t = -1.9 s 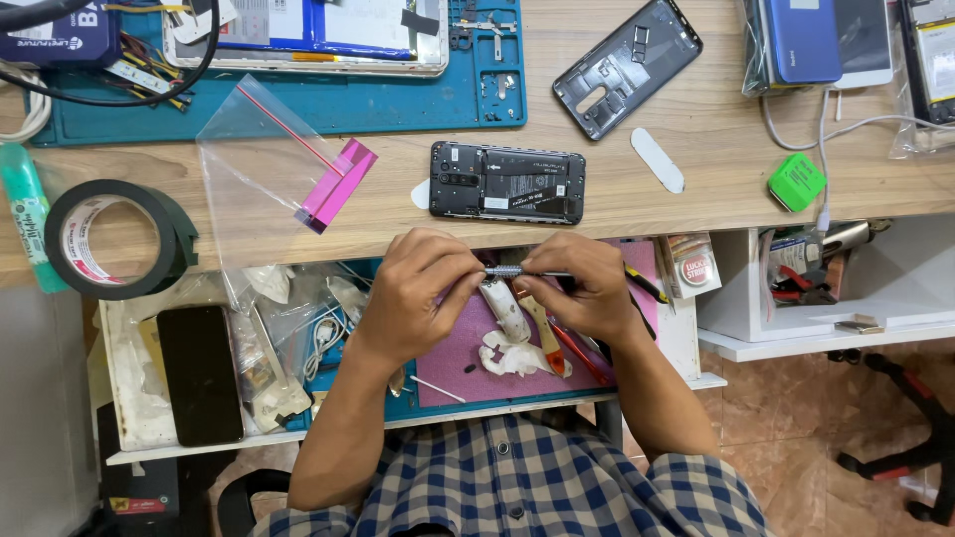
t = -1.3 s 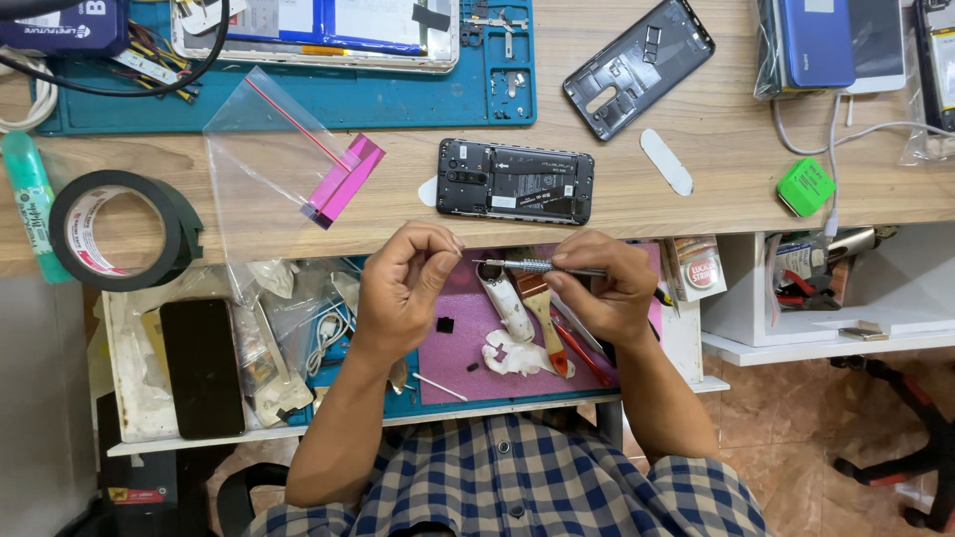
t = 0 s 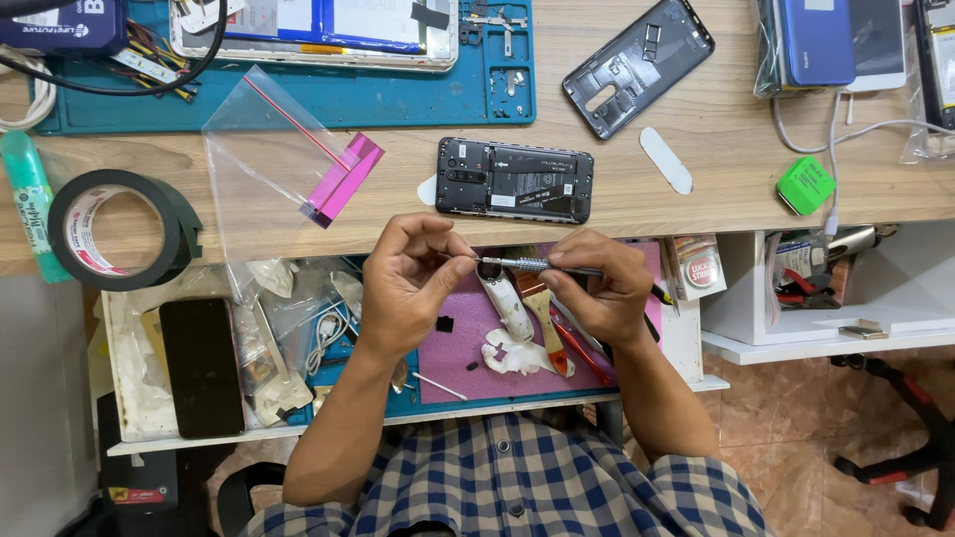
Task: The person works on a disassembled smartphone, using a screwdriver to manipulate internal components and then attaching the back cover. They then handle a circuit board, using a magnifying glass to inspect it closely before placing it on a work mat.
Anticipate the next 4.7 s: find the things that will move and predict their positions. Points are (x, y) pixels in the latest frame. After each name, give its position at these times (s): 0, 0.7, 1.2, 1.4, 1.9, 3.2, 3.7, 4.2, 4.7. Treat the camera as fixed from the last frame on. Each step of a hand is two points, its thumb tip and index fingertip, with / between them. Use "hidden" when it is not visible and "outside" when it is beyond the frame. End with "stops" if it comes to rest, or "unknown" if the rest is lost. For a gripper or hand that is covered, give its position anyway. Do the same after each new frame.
silver precision screwdriver with red cap: (540, 265) (552, 263) (553, 266) (553, 265) (543, 265) (466, 189) (465, 189) (426, 183) hidden
left hand: (470, 258)/(451, 223) (478, 267)/(452, 228) (479, 270)/(456, 232) (480, 270)/(458, 234) (476, 277)/(452, 231) (476, 289)/(446, 205) stops
right hand: (543, 271)/(553, 261) (558, 266)/(569, 242) (542, 272)/(557, 241) (550, 268)/(560, 248) (542, 270)/(553, 259) (458, 193)/(456, 194) (457, 191)/(462, 195) (431, 202)/(425, 184) (431, 188)/(451, 173)

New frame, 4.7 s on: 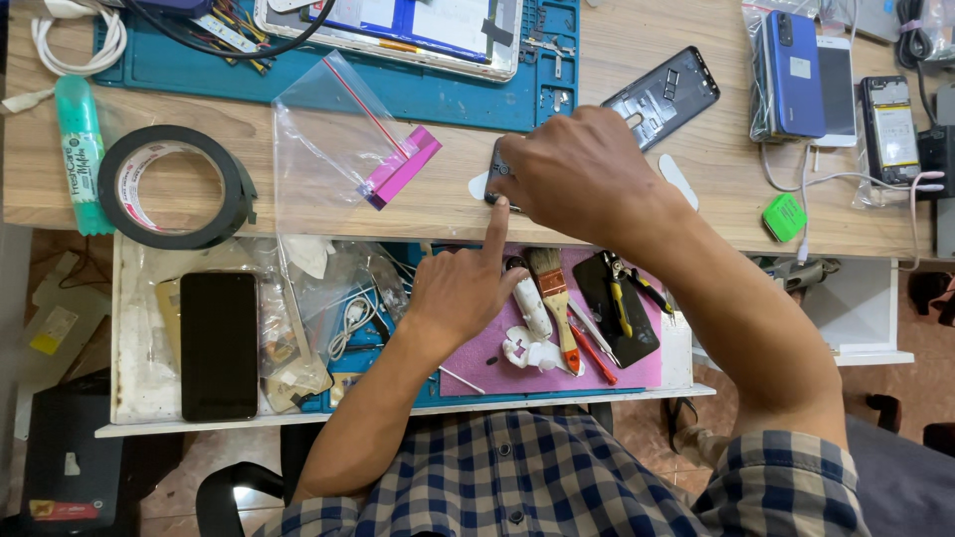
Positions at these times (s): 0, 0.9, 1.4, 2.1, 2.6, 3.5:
silver precision screwdriver with red cap: hidden hidden hidden (545, 184) (633, 158) (622, 153)
black smartphone body: (498, 178) (498, 178) (498, 178) (553, 207) (561, 200) (567, 196)
right hand: (507, 175)/(522, 165) (514, 178)/(528, 171) (508, 182)/(531, 177) (531, 186)/(541, 195) (636, 169)/(643, 161) (600, 179)/(610, 172)

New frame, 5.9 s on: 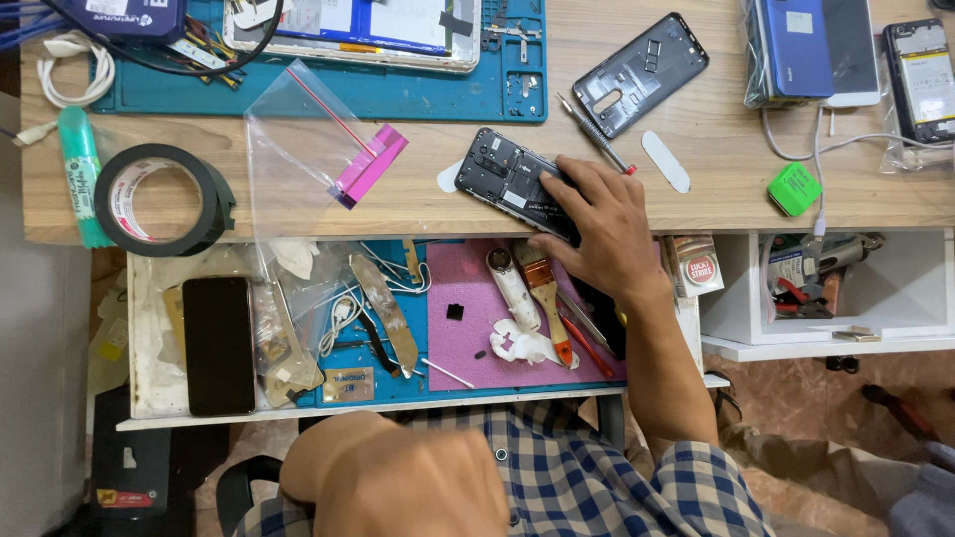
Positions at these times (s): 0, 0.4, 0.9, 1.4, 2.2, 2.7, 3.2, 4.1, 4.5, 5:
black smartphone body: (525, 186) (536, 193) (520, 191) (492, 201) (478, 207) (478, 209) (473, 226) (480, 235) (491, 241) (501, 254)
left hand: outside (449, 210)/(466, 245) (494, 235)/(501, 202) (497, 242)/(476, 200) (487, 231)/(465, 191) (487, 232)/(462, 190) (486, 232)/(462, 195) (487, 233)/(471, 204) (503, 243)/(488, 205) (515, 253)/(503, 208)
right hand: (533, 236)/(543, 176) (539, 240)/(546, 169) (524, 242)/(547, 168) (498, 256)/(512, 188) (486, 272)/(494, 202) (488, 270)/(494, 213) (501, 262)/(501, 227) (511, 251)/(510, 238) (531, 233)/(528, 227) (550, 214)/(550, 190)

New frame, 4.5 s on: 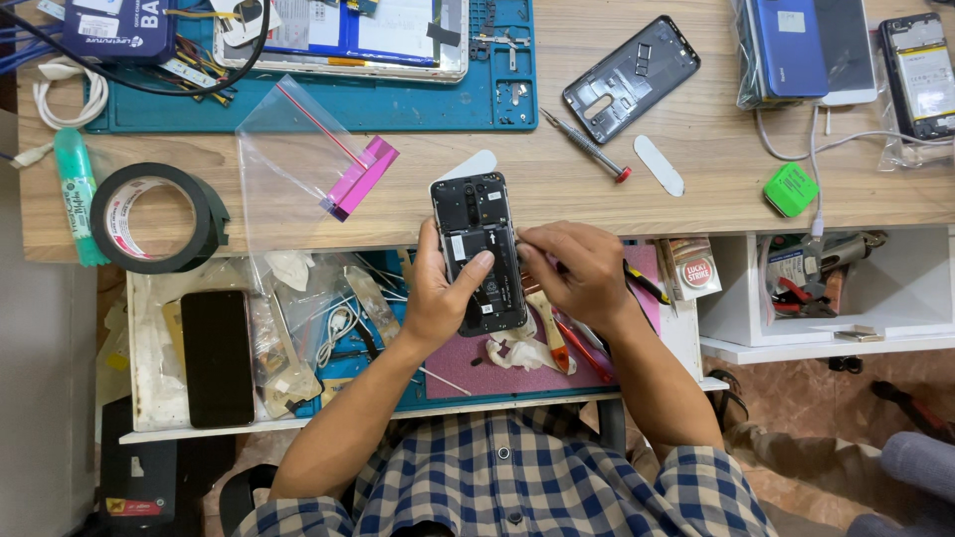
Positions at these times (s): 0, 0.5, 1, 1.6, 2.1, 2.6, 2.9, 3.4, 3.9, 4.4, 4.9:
black smartphone body: (479, 254) (490, 266) (499, 274) (494, 300) (492, 304) (482, 278) (470, 270) (442, 265) (437, 262) stops
small black SIM tray: (643, 60) (643, 60) (643, 60) (643, 60) (643, 60) (643, 60) (643, 60) (639, 65) (534, 180) stops
left hand: (492, 255)/(476, 217) (504, 265)/(491, 220) (467, 248)/(497, 226) (458, 243)/(463, 270) (459, 248)/(461, 267) (464, 252)/(499, 225) (430, 229)/(496, 219) (393, 224)/(467, 206) stops
right hand: (519, 244)/(516, 239) (538, 224)/(537, 200) (530, 234)/(520, 209) (515, 252)/(506, 229) (513, 257)/(502, 233) (515, 247)/(511, 208) (646, 106)/(648, 81) (642, 73)/(639, 33) (543, 170)/(539, 158) (655, 108)/(651, 93) (667, 92)/(657, 90)

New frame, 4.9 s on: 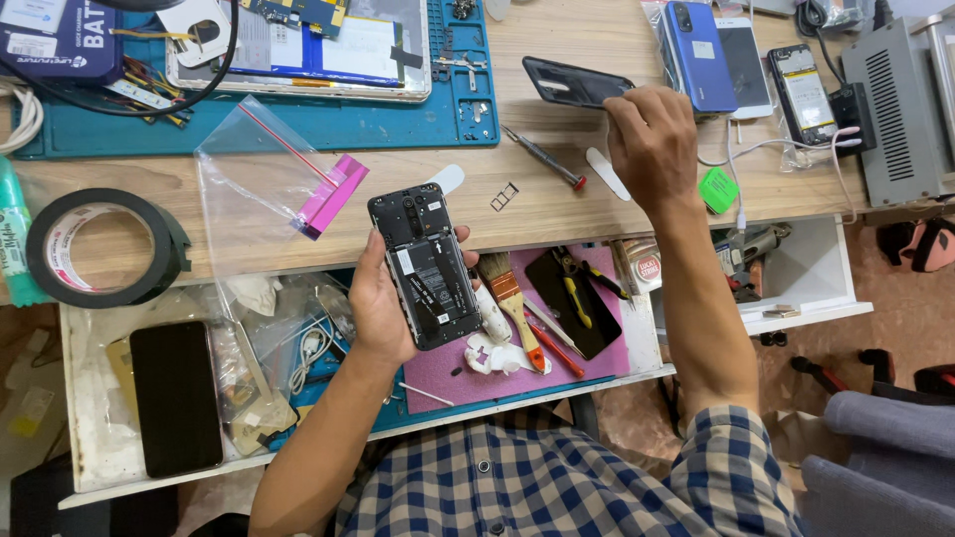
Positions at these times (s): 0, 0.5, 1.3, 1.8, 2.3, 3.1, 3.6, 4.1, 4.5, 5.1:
black smartphone body: (425, 265) (419, 260) (422, 250) (414, 255) (422, 252) (448, 253) (410, 226) (404, 218) (439, 249) (478, 274)
dark grey phone back cover: (583, 85) (529, 150) (510, 190) (429, 241) (423, 249) (448, 252) (409, 226) (403, 218) (437, 250) (474, 275)
left hand: (378, 233)/(444, 216) (377, 234)/(431, 209) (358, 235)/(424, 198) (341, 272)/(408, 212) (423, 249)/(419, 214) (432, 251)/(437, 227) (395, 222)/(397, 199) (385, 219)/(385, 193) (421, 239)/(428, 217) (460, 249)/(470, 242)
right hand: (616, 109)/(608, 108) (578, 168)/(562, 156) (567, 195)/(555, 169) (476, 226)/(462, 204) (465, 235)/(450, 214) (476, 248)/(482, 250) (473, 262)/(479, 285) (438, 305)/(443, 310) (484, 265)/(485, 267) (518, 239)/(510, 253)

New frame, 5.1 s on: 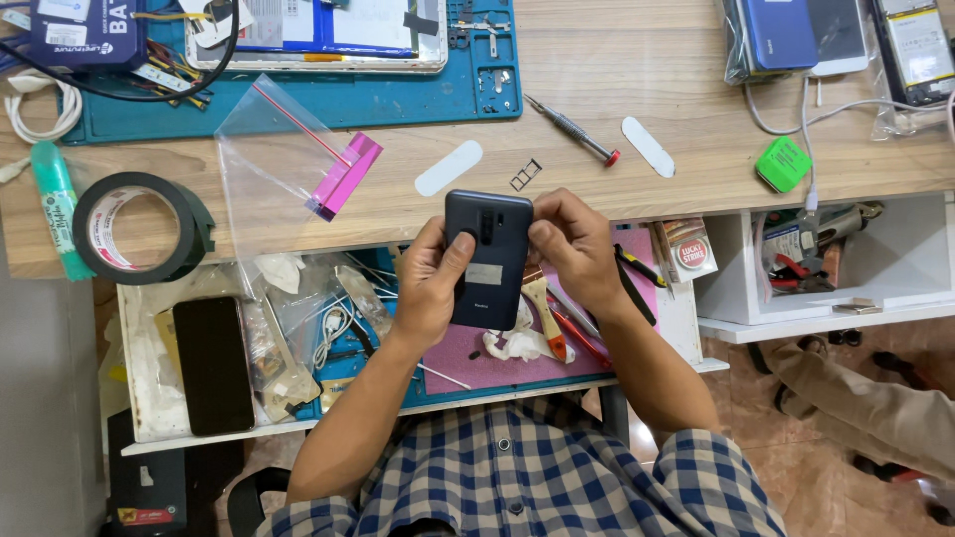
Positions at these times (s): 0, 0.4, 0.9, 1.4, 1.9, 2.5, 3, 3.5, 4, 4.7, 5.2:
black smartphone body: (485, 260) (496, 269) (511, 285) (487, 277) (465, 245) (455, 239) (454, 243) (468, 238) (461, 249) stops
dark grey phone back cover: (485, 260) (496, 269) (513, 288) (490, 277) hidden hidden (454, 245) (468, 239) (460, 254) stops
left hand: (466, 233)/(478, 225) (485, 248)/(497, 234) (520, 267)/(525, 265) (486, 249)/(509, 233) (462, 242)/(441, 229) (412, 236)/(407, 193) (418, 224)/(390, 178) (422, 227)/(384, 189) (415, 236)/(394, 208) (421, 243)/(396, 226) (427, 245)/(399, 228)
right hand: (527, 223)/(521, 237) (533, 220)/(529, 234) (522, 230)/(521, 245) (535, 216)/(535, 181) (496, 245)/(501, 248) (499, 237)/(504, 266) (488, 243)/(499, 294) (486, 268)/(473, 234) (485, 267)/(471, 239) stops

